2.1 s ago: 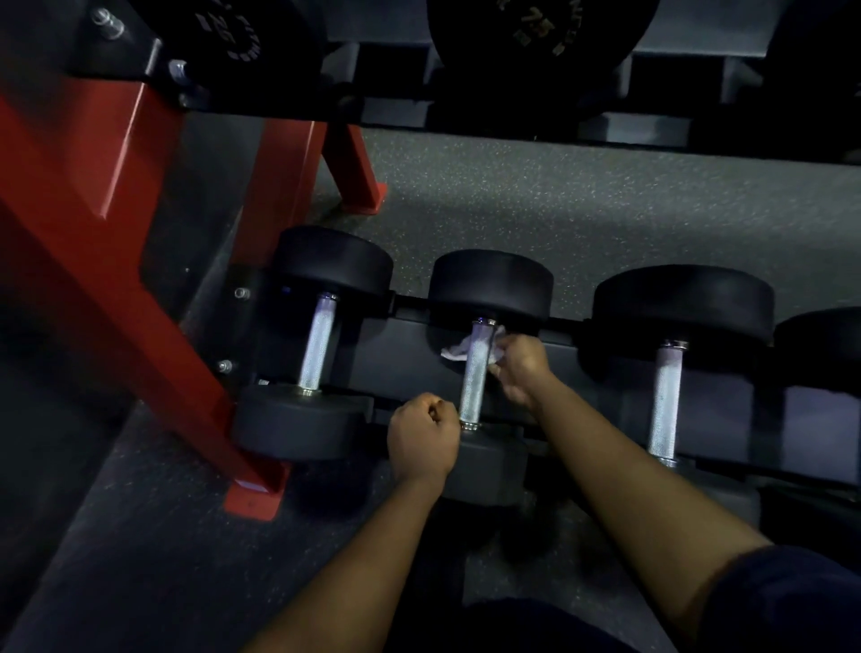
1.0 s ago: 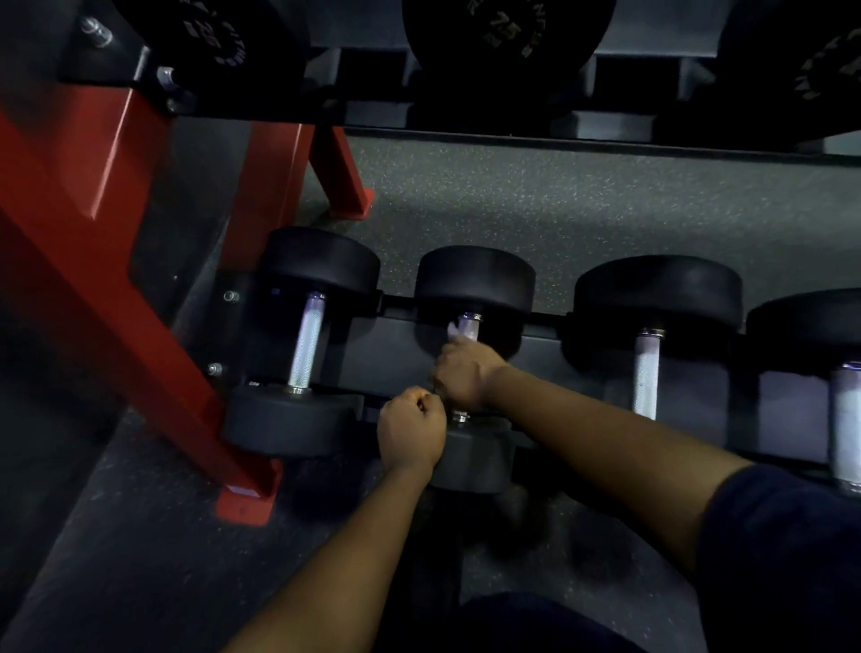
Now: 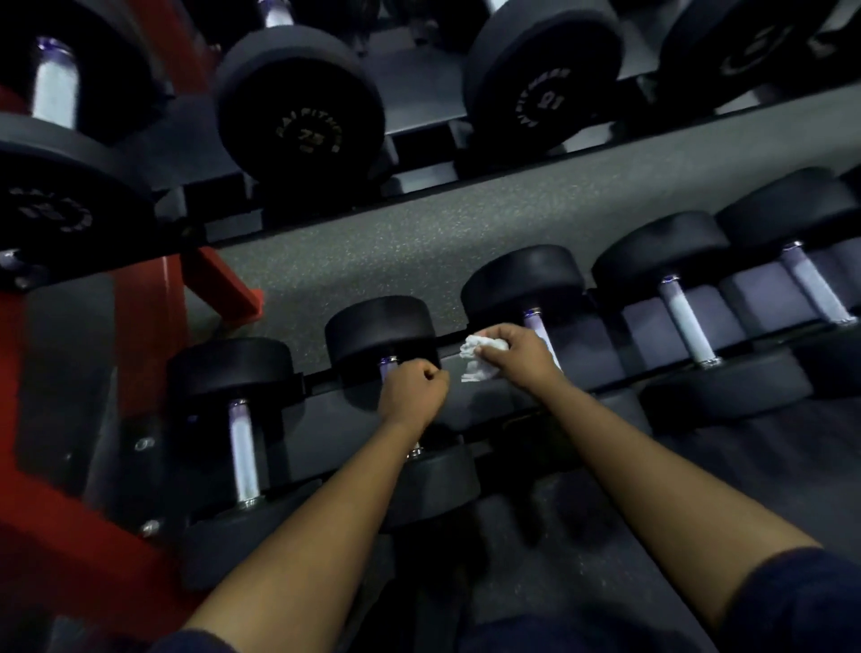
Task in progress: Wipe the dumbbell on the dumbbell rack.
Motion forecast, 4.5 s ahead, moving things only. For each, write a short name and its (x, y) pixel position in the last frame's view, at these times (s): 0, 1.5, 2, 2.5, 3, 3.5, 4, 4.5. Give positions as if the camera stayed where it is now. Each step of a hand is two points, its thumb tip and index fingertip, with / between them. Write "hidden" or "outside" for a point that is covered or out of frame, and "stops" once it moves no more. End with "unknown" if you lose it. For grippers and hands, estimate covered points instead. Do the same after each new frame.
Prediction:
crumpled white wipe: (480, 357) (548, 328) (549, 362) (537, 371) hidden hidden hidden (578, 393)
left hand: (444, 373)/(443, 385) (542, 384)/(554, 401) (542, 383)/(552, 398) (535, 385)/(555, 400) (524, 379)/(536, 390) stops
right hand: (481, 352)/(479, 345) (543, 317)/(544, 329) (556, 348)/(554, 350) (564, 387)/(549, 393) (539, 387)/(535, 387) (535, 389)/(530, 389) (537, 390)/(532, 388) (592, 385)/(583, 387)

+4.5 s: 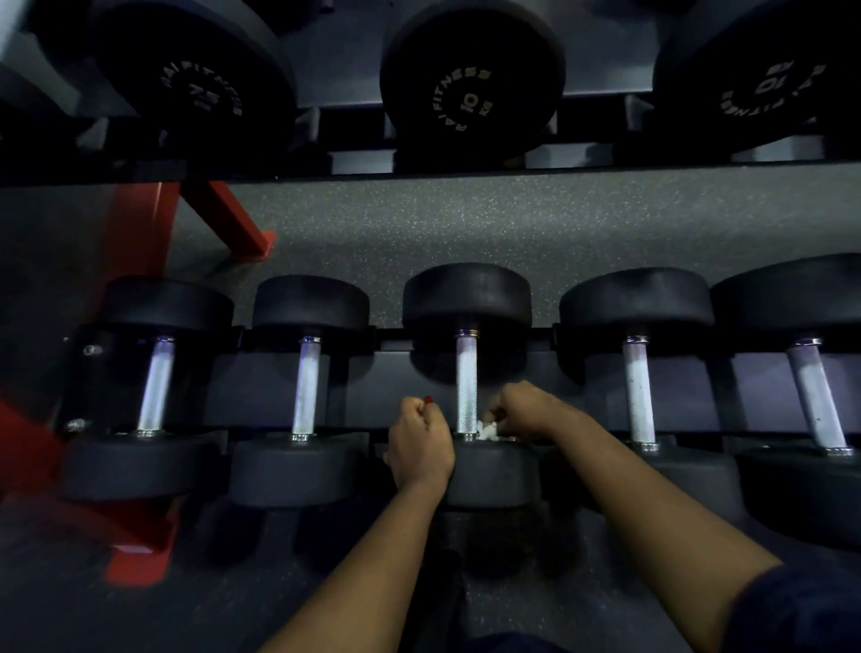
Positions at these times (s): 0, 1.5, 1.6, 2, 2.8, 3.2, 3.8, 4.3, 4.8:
crumpled white wipe: (487, 431) (468, 336) (465, 337) (485, 344) (448, 346) (454, 336) (475, 354) (462, 359) (450, 352)
right hand: (503, 427)/(496, 427) (469, 333)/(483, 341) (468, 337)/(479, 345) (482, 335)/(472, 353) (463, 351)/(463, 356) (438, 371)/(445, 368) (479, 358)/(480, 351) (475, 362)/(464, 363) (464, 363)/(459, 345)

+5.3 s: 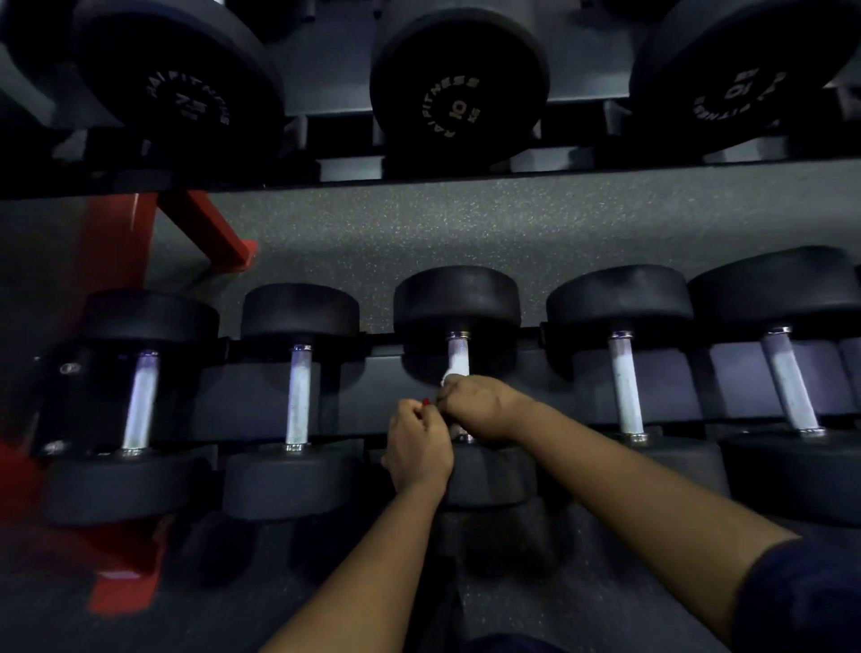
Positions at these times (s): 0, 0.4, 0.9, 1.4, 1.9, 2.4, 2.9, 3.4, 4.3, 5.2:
crumpled white wipe: (448, 378) (472, 408) (551, 392) (671, 401) (669, 394) (655, 405) (654, 396) (654, 399) (639, 405) (635, 350)
left hand: (423, 403)/(426, 415) (444, 403)/(447, 409) (494, 384)/(496, 384) (630, 405)/(623, 406) (645, 423)/(640, 431) (664, 424)/(645, 434) (671, 425)/(644, 427) (631, 417)/(630, 428) (627, 415)/(634, 421) (628, 420)/(625, 434)
right hand: (451, 421)/(450, 414) (474, 407)/(472, 399) (553, 387)/(552, 383) (679, 403)/(672, 395) (690, 398)/(673, 381) (667, 403)/(660, 395) (664, 396)/(655, 394) (662, 400)/(653, 395) (657, 407)/(646, 400) (640, 346)/(641, 348)

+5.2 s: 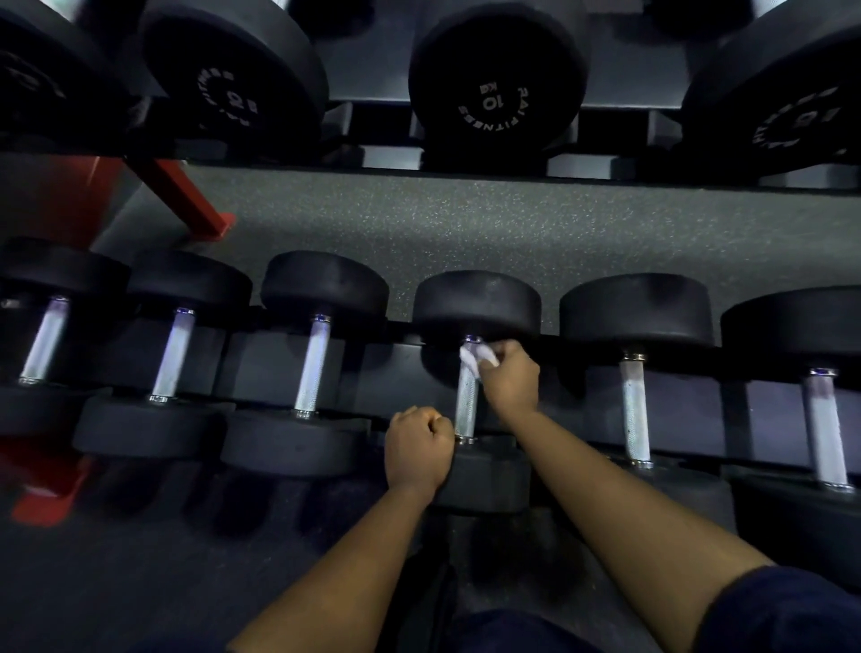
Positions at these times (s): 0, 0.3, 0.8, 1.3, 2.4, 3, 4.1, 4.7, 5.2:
crumpled white wipe: (478, 355) (459, 426) (452, 391) hidden hidden (480, 426) (476, 412) (479, 345) (471, 358)
right hand: (479, 352)/(487, 355) (465, 419)/(461, 412) (464, 430)/(470, 429) (452, 424)/(451, 420) (452, 426)/(451, 427) (484, 427)/(480, 426) (473, 407)/(474, 401) (485, 346)/(488, 344) (481, 351)/(465, 353)

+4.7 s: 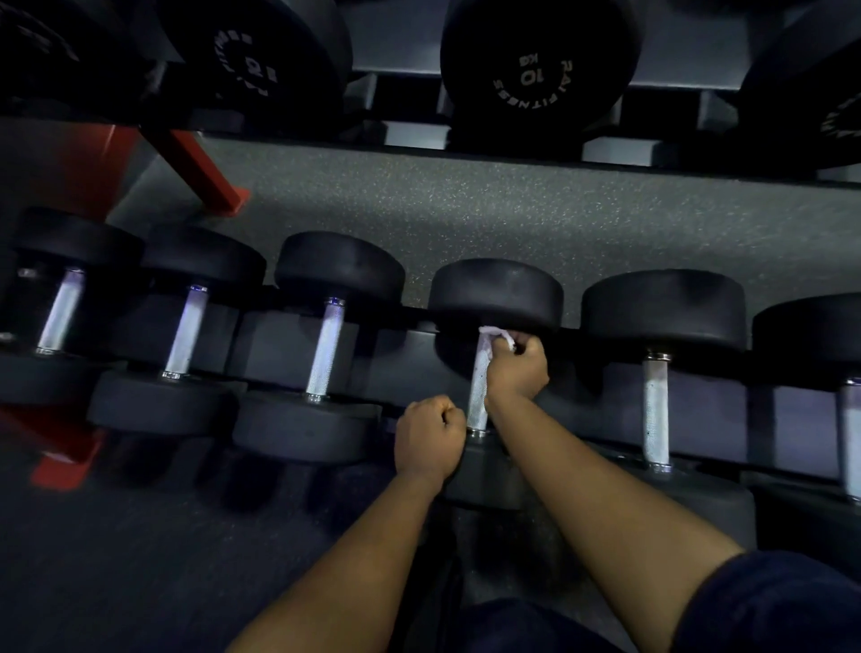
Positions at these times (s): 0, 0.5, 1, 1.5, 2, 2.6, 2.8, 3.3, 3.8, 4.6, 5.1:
crumpled white wipe: (496, 337) (487, 349) (500, 340) (476, 332) (478, 347) (477, 400) (497, 354) (480, 367) (463, 381) (571, 393) (670, 416)
left hand: (448, 413)/(452, 430) (453, 412)/(453, 429) (451, 411)/(452, 430) (450, 411)/(451, 432) (451, 411)/(451, 431) (450, 410)/(453, 430) (450, 411)/(454, 430) (452, 409)/(455, 428) (451, 408)/(447, 428) (524, 409)/(525, 420) (612, 436)/(606, 444)
right hand: (503, 337)/(506, 336) (498, 343)/(482, 344) (495, 339)/(499, 348) (465, 364)/(470, 354) (490, 370)/(487, 369) (494, 404)/(478, 400) (496, 351)/(501, 352) (468, 353)/(466, 345) (474, 401)/(477, 401) (567, 407)/(575, 387) (672, 424)/(684, 416)

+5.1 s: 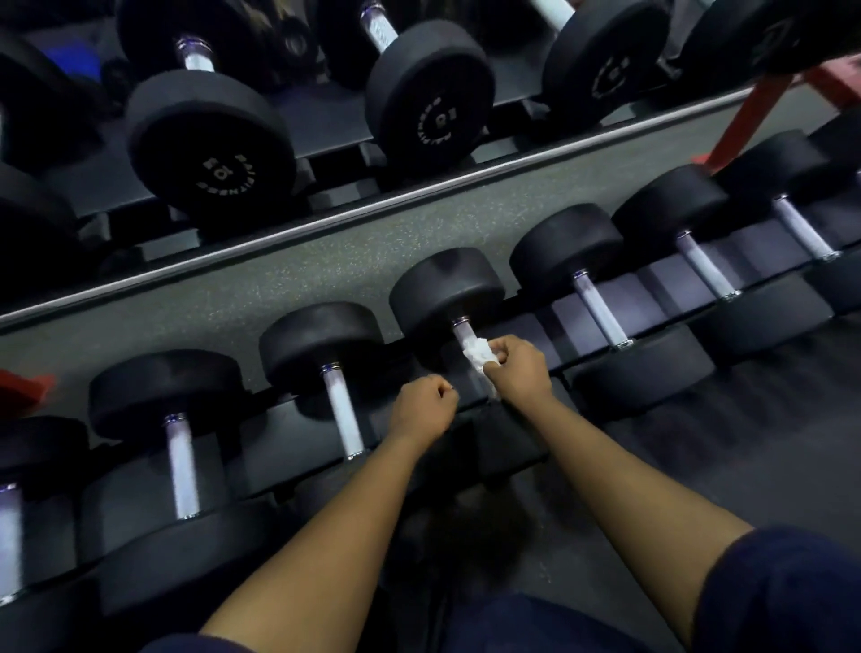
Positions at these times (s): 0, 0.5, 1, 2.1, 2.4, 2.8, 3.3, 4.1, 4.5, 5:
crumpled white wipe: (479, 354) (490, 361) (495, 354) (493, 387) (463, 339) (486, 384) (489, 389) (495, 397) (508, 387) (482, 393)
left hand: (450, 392)/(452, 401) (492, 396)/(494, 406) (482, 396)/(488, 411) (480, 394)/(493, 405) (481, 391)/(494, 401) (473, 390)/(485, 401) stops
right hand: (481, 358)/(488, 349) (501, 360)/(495, 349) (499, 356)/(502, 349) (493, 383)/(501, 375) (471, 332)/(458, 324) (506, 381)/(501, 388) (477, 387)/(478, 385) (501, 386)/(499, 385) (515, 380)/(513, 384) (490, 401)/(479, 404)

